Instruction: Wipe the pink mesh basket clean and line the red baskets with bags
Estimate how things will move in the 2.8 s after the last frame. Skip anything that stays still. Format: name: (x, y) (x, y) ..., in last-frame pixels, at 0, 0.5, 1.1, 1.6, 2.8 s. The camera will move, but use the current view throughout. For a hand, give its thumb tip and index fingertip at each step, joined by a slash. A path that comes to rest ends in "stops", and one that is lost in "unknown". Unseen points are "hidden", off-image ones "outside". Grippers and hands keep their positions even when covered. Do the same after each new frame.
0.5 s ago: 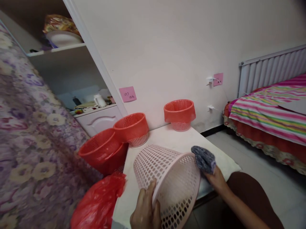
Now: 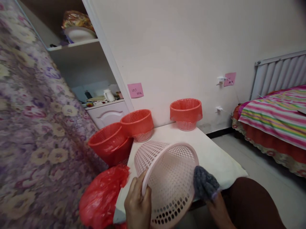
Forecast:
pink mesh basket: (165, 180) (165, 171) (166, 173) (175, 170) (179, 170)
dark gray cloth: (206, 184) (176, 200) (164, 197) (178, 179) hidden
left hand: (147, 185)/(149, 172) (153, 186)/(152, 171) (151, 206)/(147, 184) (157, 202)/(155, 182) (170, 204)/(163, 183)
right hand: (204, 192)/(202, 185) (180, 208)/(176, 190) (173, 201)/(167, 200) (185, 191)/(176, 177) unknown

